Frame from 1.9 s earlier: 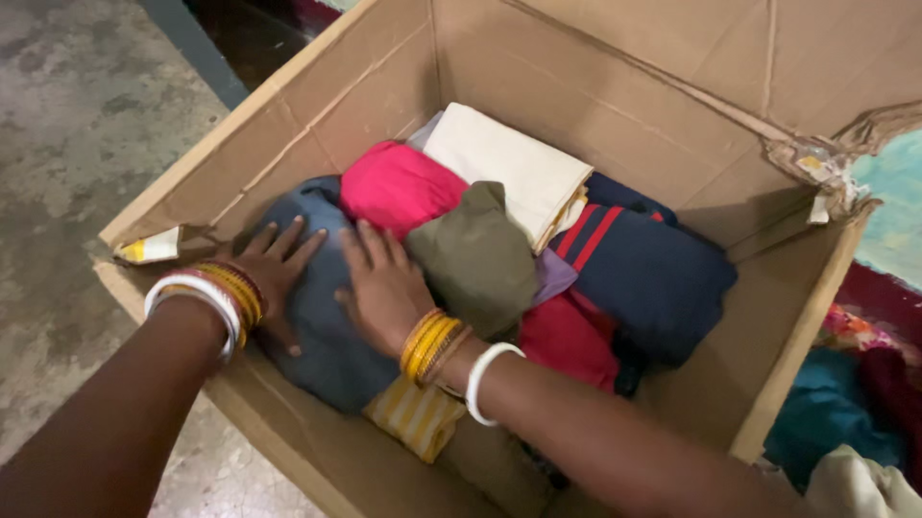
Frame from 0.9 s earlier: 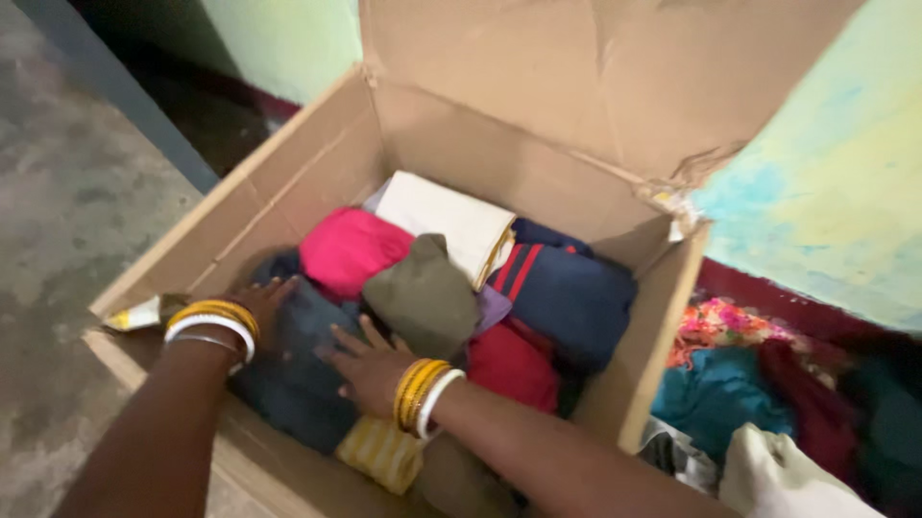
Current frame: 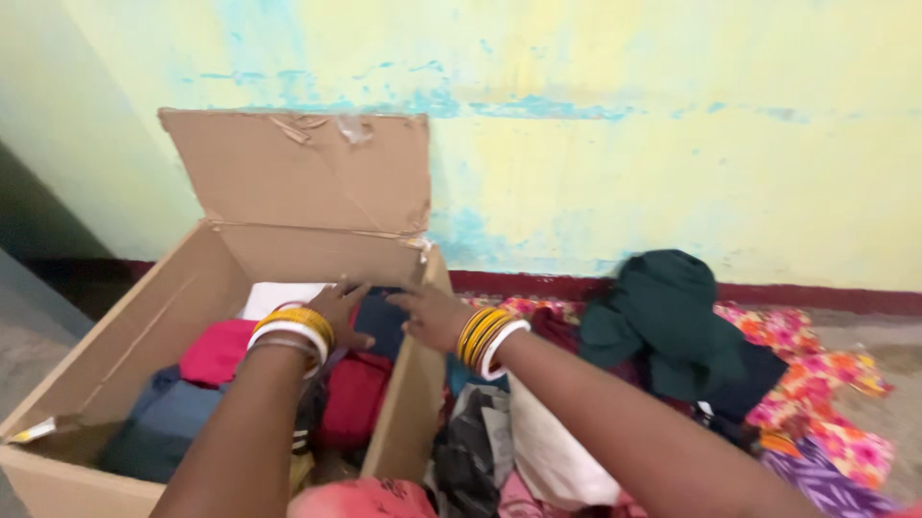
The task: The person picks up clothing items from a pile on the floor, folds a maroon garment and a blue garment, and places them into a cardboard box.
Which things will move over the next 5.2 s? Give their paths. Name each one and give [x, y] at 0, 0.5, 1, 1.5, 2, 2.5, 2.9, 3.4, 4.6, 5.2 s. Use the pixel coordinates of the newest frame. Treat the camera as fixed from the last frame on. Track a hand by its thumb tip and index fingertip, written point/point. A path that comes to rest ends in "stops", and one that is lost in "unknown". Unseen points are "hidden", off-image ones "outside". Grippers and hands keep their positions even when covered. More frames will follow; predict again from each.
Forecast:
maroon garment: [555, 334] [555, 334] [555, 334] [552, 329] [570, 329] [589, 273] [531, 201] [542, 246] [583, 294] [569, 284]
left hand: [370, 345]/[368, 282] [523, 348]/[528, 277] [551, 378]/[554, 325] [561, 387]/[544, 354] [564, 327]/[551, 299] [553, 209]/[542, 190] [461, 148]/[445, 144] [579, 264]/[532, 222] [552, 257]/[545, 253] [580, 232]/[566, 223]
right hand: [406, 331]/[391, 298] [557, 306]/[545, 276] [568, 340]/[562, 331] [548, 352]/[553, 338] [553, 288]/[555, 287] [556, 162]/[565, 145] [591, 314]/[597, 297] [580, 119]/[572, 117] [600, 213]/[594, 200] [579, 245]/[591, 237]

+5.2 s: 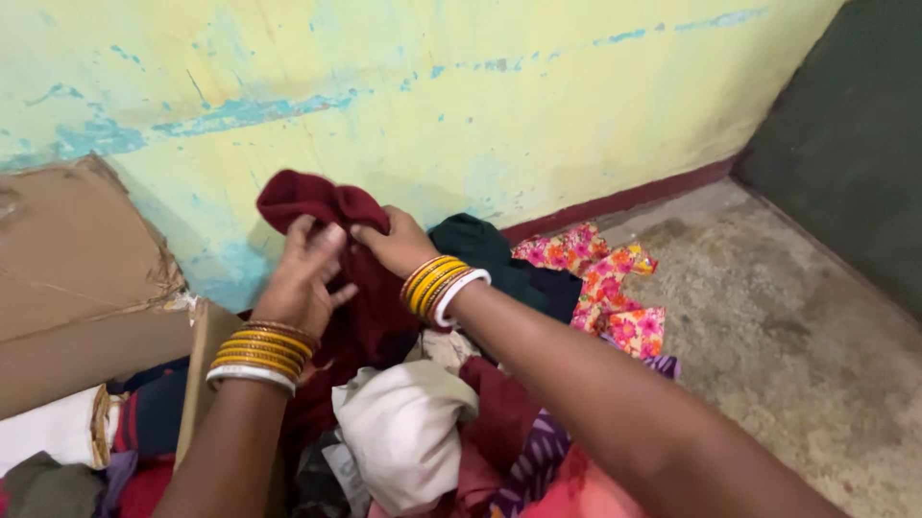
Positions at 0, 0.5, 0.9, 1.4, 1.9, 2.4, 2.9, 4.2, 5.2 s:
maroon garment: [353, 281] [323, 284] [322, 322] [351, 305] [373, 294] [357, 320] [351, 313] [348, 324] [361, 311]
left hand: [326, 228]/[322, 217] [245, 248]/[226, 248] [287, 233]/[273, 220] [282, 255]/[257, 238] [347, 305]/[335, 266] [325, 275]/[279, 222] [275, 282]/[270, 247] [283, 279]/[281, 230] [303, 293]/[289, 229]
right hand: [351, 234]/[365, 218] [348, 203]/[371, 178] [286, 230]/[281, 204] [343, 236]/[334, 180] [323, 214]/[328, 206] [324, 287]/[283, 208] [335, 264]/[318, 218] [326, 303]/[310, 261] [299, 296]/[268, 205]

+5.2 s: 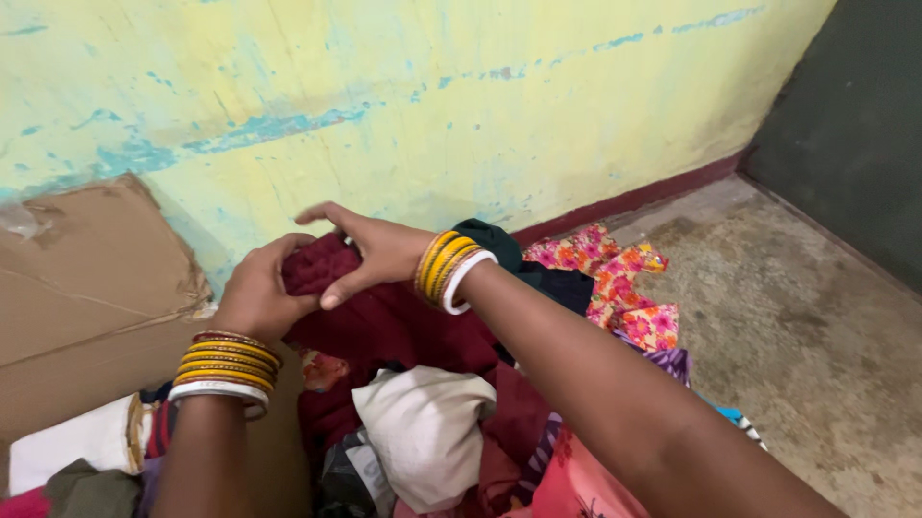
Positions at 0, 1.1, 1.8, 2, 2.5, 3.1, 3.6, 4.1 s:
maroon garment: [382, 317] [361, 305] [355, 313] [335, 273] [319, 276] [304, 277] [298, 275] [262, 222]
left hand: [329, 301]/[315, 244] [280, 272]/[244, 248] [266, 247]/[261, 193] [253, 182]/[185, 145] [179, 131]/[209, 148] [168, 132]/[179, 144] [198, 160]/[155, 73] [25, 11]/outside
right hand: [328, 302]/[299, 222] [373, 250]/[371, 218] [304, 269]/[303, 195] [258, 197]/[276, 135] [209, 125]/[226, 106] [227, 182]/[235, 100] [221, 139]/[214, 122] [320, 205]/[323, 189]

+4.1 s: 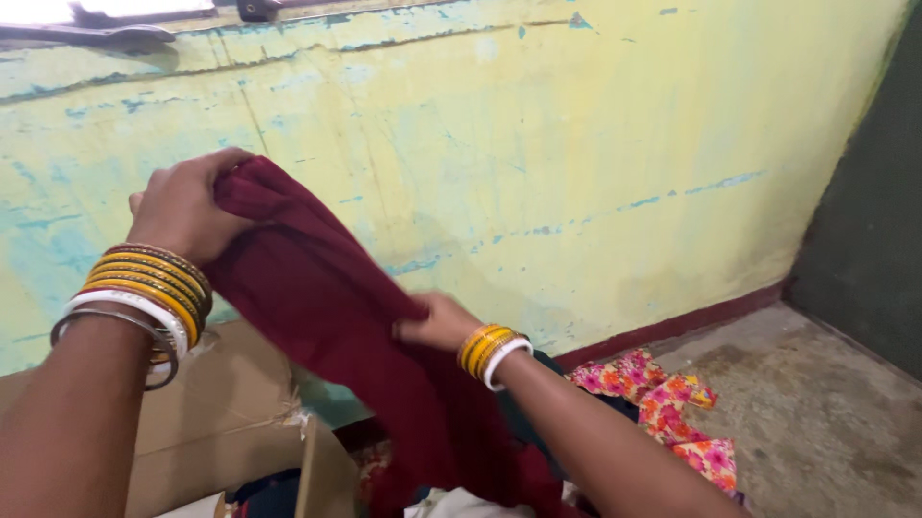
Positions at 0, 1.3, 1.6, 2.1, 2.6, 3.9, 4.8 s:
maroon garment: [360, 331] [349, 353] [365, 369] [367, 397] [340, 345] [316, 375] [342, 407]
left hand: [269, 218]/[259, 165] [239, 279]/[216, 244] [305, 350]/[296, 292] [342, 292]/[352, 291] [281, 246]/[287, 241] [273, 264]/[266, 258] [328, 329]/[333, 309]
right hand: [398, 320]/[399, 308] [400, 305]/[403, 315] [359, 289]/[357, 287] [366, 297]/[359, 304] [412, 333]/[409, 319] [379, 388]/[388, 376] [344, 327]/[346, 310]

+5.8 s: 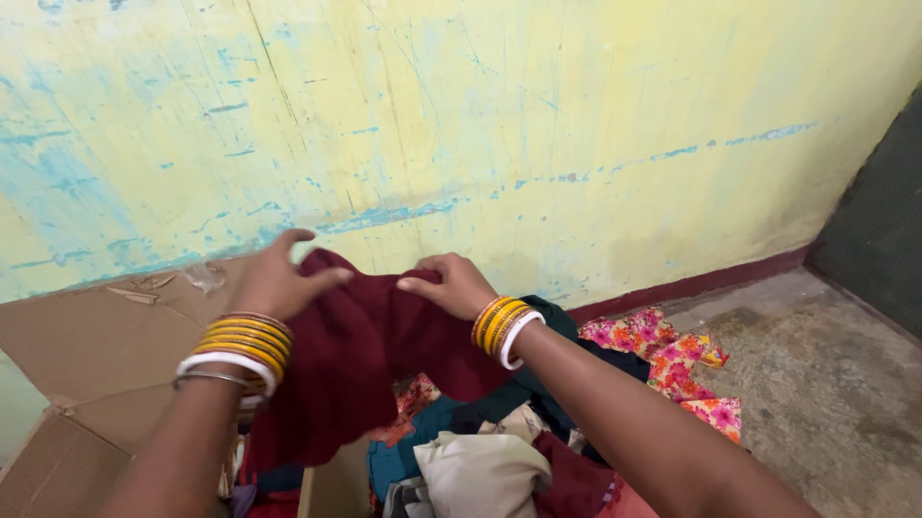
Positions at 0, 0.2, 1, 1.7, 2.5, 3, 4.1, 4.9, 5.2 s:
maroon garment: [360, 345] [391, 368] [353, 344] [410, 388] [392, 383] [394, 387] [420, 359] [411, 349] [372, 356]
left hand: [333, 275]/[304, 244] [392, 322]/[375, 276] [298, 278]/[291, 280] [379, 271]/[387, 307] [353, 310]/[364, 302] [383, 282]/[377, 308] [369, 364]/[356, 321] [355, 367]/[376, 360] [274, 327]/[287, 322]
right hand: [402, 283]/[417, 280] [369, 288]/[375, 281] [451, 326]/[445, 306] [391, 290]/[402, 279] [385, 296]/[388, 283] [412, 298]/[412, 264] [383, 282]/[381, 268] [406, 224]/[388, 216] [440, 258]/[455, 253]

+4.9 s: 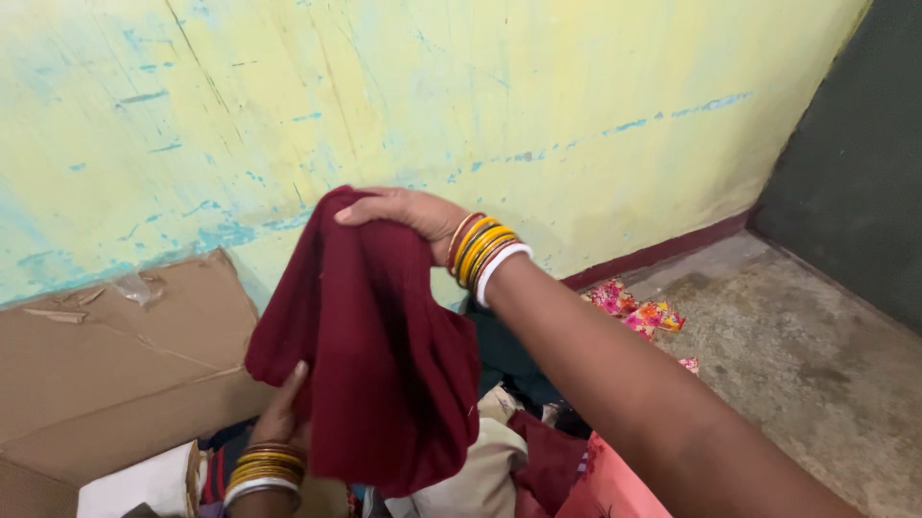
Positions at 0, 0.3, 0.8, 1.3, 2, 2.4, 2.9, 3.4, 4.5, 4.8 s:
maroon garment: [367, 345] [327, 357] [346, 368] [377, 342] [367, 340] [363, 342] [363, 356] [384, 338] [376, 334] [382, 338]
left hand: [310, 370]/[334, 360] [213, 337]/[229, 330] [237, 275]/[240, 274] [328, 254]/[327, 249] [315, 287]/[316, 286] [326, 318]/[313, 268] [301, 283]/[309, 274] [323, 312]/[333, 316] [340, 334]/[310, 270] [331, 328]/[299, 310]
right hand: [347, 214]/[329, 207] [392, 248]/[408, 242] [366, 229]/[394, 234] [332, 246]/[345, 232] [346, 279]/[338, 224] [359, 259]/[323, 239] [370, 302]/[359, 291] [391, 260]/[386, 274] [413, 313]/[391, 244] [408, 303]/[411, 275]

